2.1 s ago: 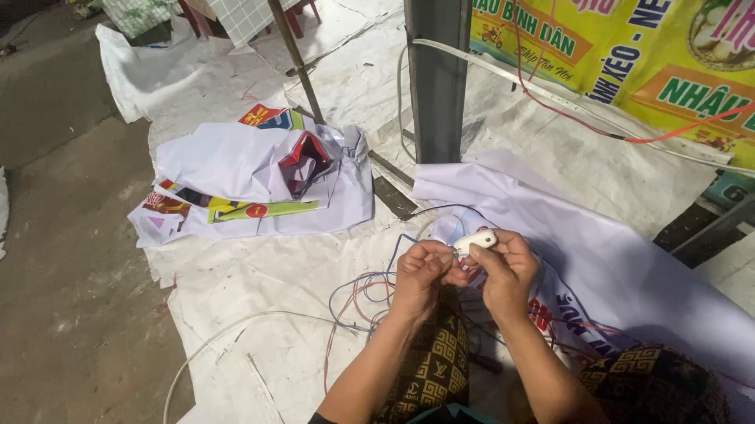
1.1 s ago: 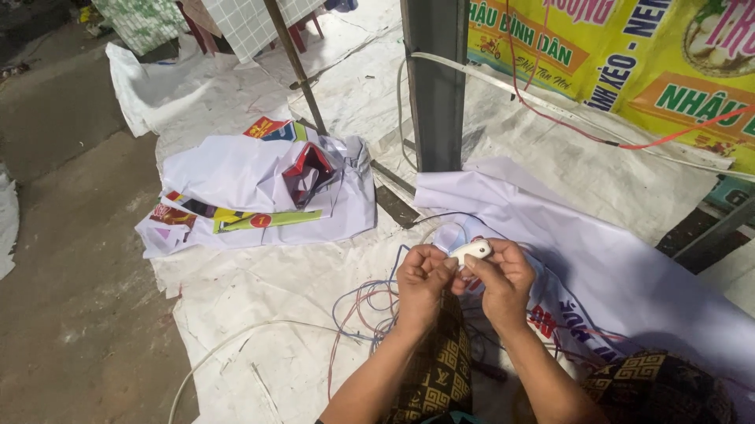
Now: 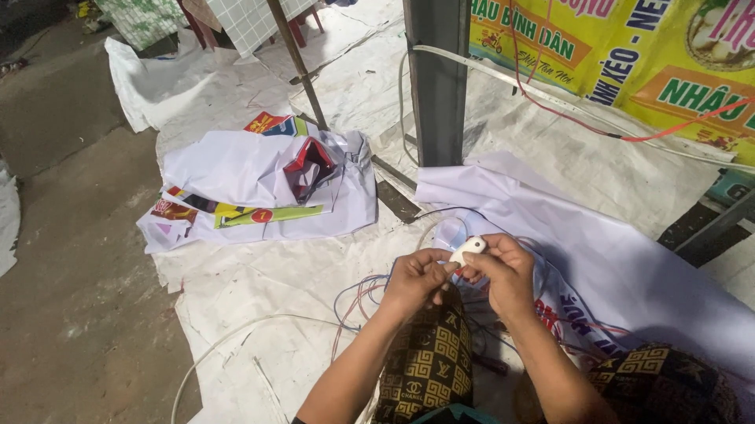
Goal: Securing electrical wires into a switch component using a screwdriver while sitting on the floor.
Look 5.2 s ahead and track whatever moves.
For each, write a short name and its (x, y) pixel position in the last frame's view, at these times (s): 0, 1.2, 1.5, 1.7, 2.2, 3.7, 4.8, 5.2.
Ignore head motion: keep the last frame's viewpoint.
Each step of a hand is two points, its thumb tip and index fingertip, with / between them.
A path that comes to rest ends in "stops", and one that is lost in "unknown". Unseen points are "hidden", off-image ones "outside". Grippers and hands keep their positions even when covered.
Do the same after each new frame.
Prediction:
white inline switch with attached wires: (468, 249) (457, 219) (457, 186) (467, 188) (457, 232) (416, 220) (414, 221) (421, 220)
left hand: (451, 265)/(450, 260) (460, 211)/(456, 181) (461, 187)/(464, 177) (469, 189)/(470, 179) (450, 227)/(451, 223) (412, 213)/(409, 218) (411, 215)/(408, 215) (418, 217)/(415, 214)
right hand: (467, 255)/(474, 243) (460, 228)/(457, 208) (463, 198)/(469, 155) (474, 195)/(476, 150) (467, 234)/(460, 199) (520, 323)/(534, 311) (509, 346)/(512, 344) (477, 267)/(474, 264)

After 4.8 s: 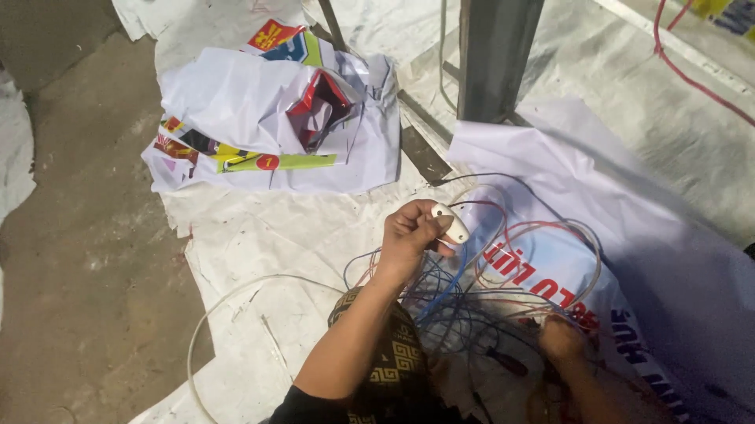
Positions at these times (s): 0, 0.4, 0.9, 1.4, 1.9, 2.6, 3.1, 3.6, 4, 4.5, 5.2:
white inline switch with attached wires: (449, 224) (461, 232) (482, 243) (486, 246) (491, 242) (496, 230) (491, 233) (460, 223) (405, 215) (408, 218) (410, 220)
blue and orange screwdriver: (505, 360) (505, 360) (505, 360) (505, 360) (505, 360) (505, 360) (505, 360) (505, 360) (505, 360) (500, 353) (509, 329)
left hand: (447, 218)/(442, 213) (457, 229)/(453, 220) (480, 235)/(474, 225) (487, 238)/(480, 229) (493, 237)/(483, 226) (495, 231)/(486, 225) (490, 224)/(484, 219) (455, 217)/(449, 214) (398, 211)/(393, 210) (400, 212)/(395, 215) (402, 216)/(399, 215)
right hand: (540, 326)/(543, 323) (526, 281)/(522, 277) (513, 277)/(508, 268) (511, 272)/(509, 268) (511, 268)/(509, 271) (519, 249)/(522, 239) (513, 260)/(518, 247) (537, 263)/(538, 253) (550, 316)/(557, 315) (521, 371)/(526, 369) (514, 338)/(519, 320)

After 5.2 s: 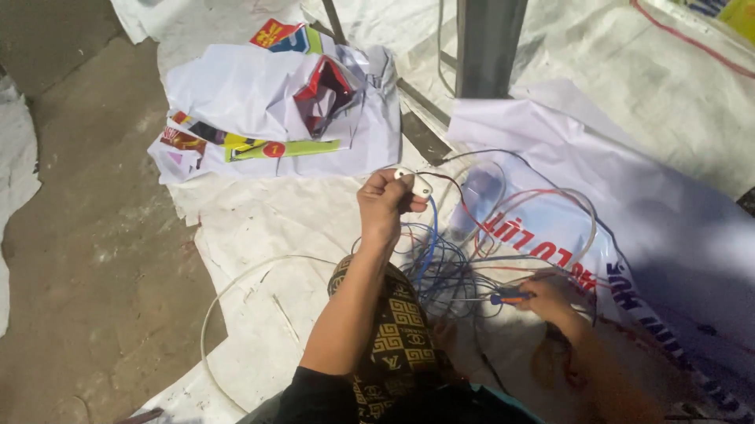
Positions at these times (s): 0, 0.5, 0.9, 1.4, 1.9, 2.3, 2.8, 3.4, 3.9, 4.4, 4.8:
white inline switch with attached wires: (414, 183) (431, 180) (449, 184) (442, 179) (436, 177) (435, 178) (436, 177) (437, 178) (435, 175) stops
blue and orange screwdriver: (507, 298) (623, 190) (706, 256) (625, 283) (609, 271) (599, 269) (555, 274) (551, 255) (554, 244) (562, 242) (616, 234)
left hand: (407, 178)/(404, 179) (425, 179)/(424, 171) (442, 182)/(442, 174) (435, 178)/(433, 169) (427, 175)/(427, 170) (429, 176)/(427, 171) (431, 173)/(427, 170) (432, 173)/(428, 174) (430, 173)/(426, 172) stops
right hand: (513, 309)/(517, 293) (636, 218)/(621, 175) (742, 290)/(699, 211) (626, 307)/(682, 243) (625, 289)/(679, 231) (606, 299)/(671, 229) (555, 306)/(577, 269) (555, 303)/(569, 252) (576, 286)/(588, 249) (587, 289)/(604, 253) (652, 274)/(704, 240)

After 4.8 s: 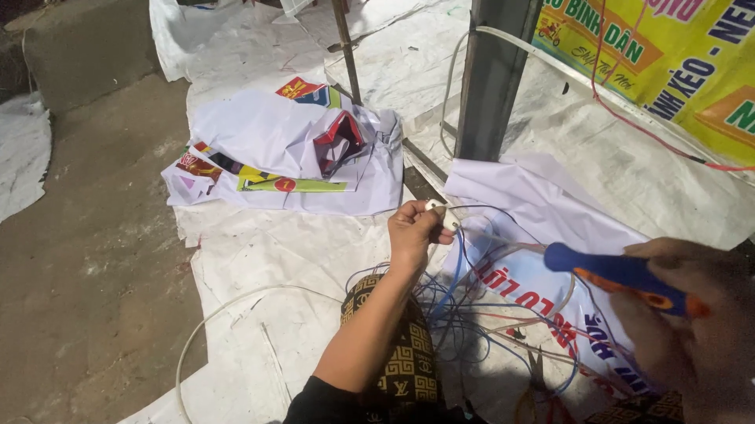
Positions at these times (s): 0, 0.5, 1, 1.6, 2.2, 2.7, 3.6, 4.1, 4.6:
white inline switch with attached wires: (444, 216) (417, 217) (431, 227) (468, 233) (478, 234) (480, 237) (473, 245) (418, 223) (421, 224)
blue and orange screwdriver: (596, 267) (537, 257) (506, 326) (499, 317) (499, 317) (499, 317) (499, 317) (486, 336) (485, 343)
left hand: (439, 211)/(437, 210) (413, 211)/(410, 215) (426, 219)/(422, 222) (465, 228)/(459, 228) (479, 233)/(472, 230) (480, 232)/(472, 231) (469, 236)/(464, 240) (414, 216)/(410, 220) (416, 218)/(412, 222)
right hand: (625, 300)/(660, 269) (535, 262)/(551, 256) (500, 341)/(516, 338) (493, 246)/(486, 243) (496, 242)/(492, 244) (487, 255)/(499, 249) (494, 256)/(499, 247) (485, 371)/(478, 354) (484, 374)/(475, 347)

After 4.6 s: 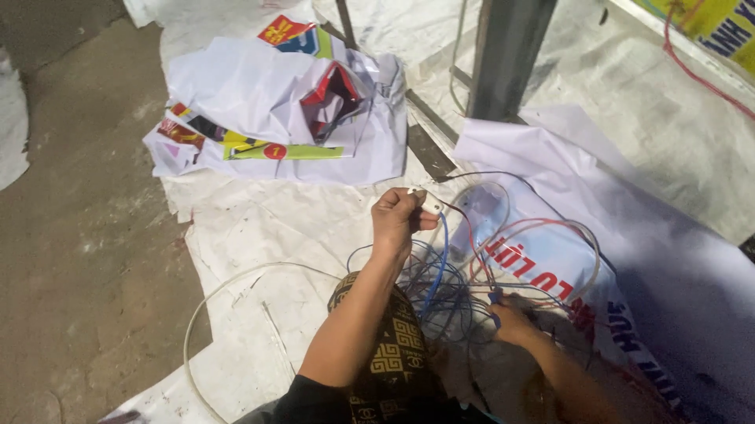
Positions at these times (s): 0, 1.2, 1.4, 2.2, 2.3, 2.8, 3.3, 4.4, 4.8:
white inline switch with attached wires: (426, 201) (476, 215) (476, 216) (489, 227) (489, 227) (491, 227) (490, 225) (495, 230) (497, 232)
blue and orange screwdriver: (495, 306) (692, 338) (661, 337) (661, 332) (662, 330) (661, 333) (659, 330) (712, 332) (689, 324)
left hand: (420, 194)/(415, 198) (470, 213)/(469, 205) (471, 213)/(468, 204) (481, 217)/(479, 219) (482, 218)/(479, 219) (480, 217)/(480, 219) (480, 215)/(481, 217) (487, 219)/(488, 221) (490, 222)/(489, 224)
right hand: (493, 337)/(485, 309) (677, 382)/(686, 320) (641, 379)/(651, 331) (636, 361)/(663, 316) (636, 355)/(666, 313) (640, 355)/(668, 313) (638, 360)/(666, 313) (691, 359)/(723, 302) (674, 356)/(697, 299)

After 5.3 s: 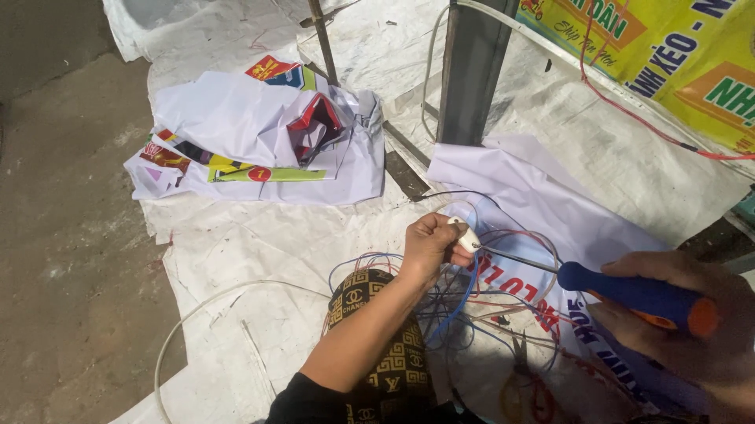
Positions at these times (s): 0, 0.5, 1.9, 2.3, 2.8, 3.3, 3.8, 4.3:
blue and orange screwdriver: (613, 290) (603, 296) (604, 293) (604, 293) (608, 290) (609, 293) (607, 293) (598, 298)
right hand: (605, 319)/(619, 274) (591, 323)/(607, 279) (593, 323)/(606, 277) (591, 323)/(606, 277) (597, 320)/(616, 273) (599, 322)/(615, 276) (593, 318)/(615, 276) (586, 331)/(598, 284)

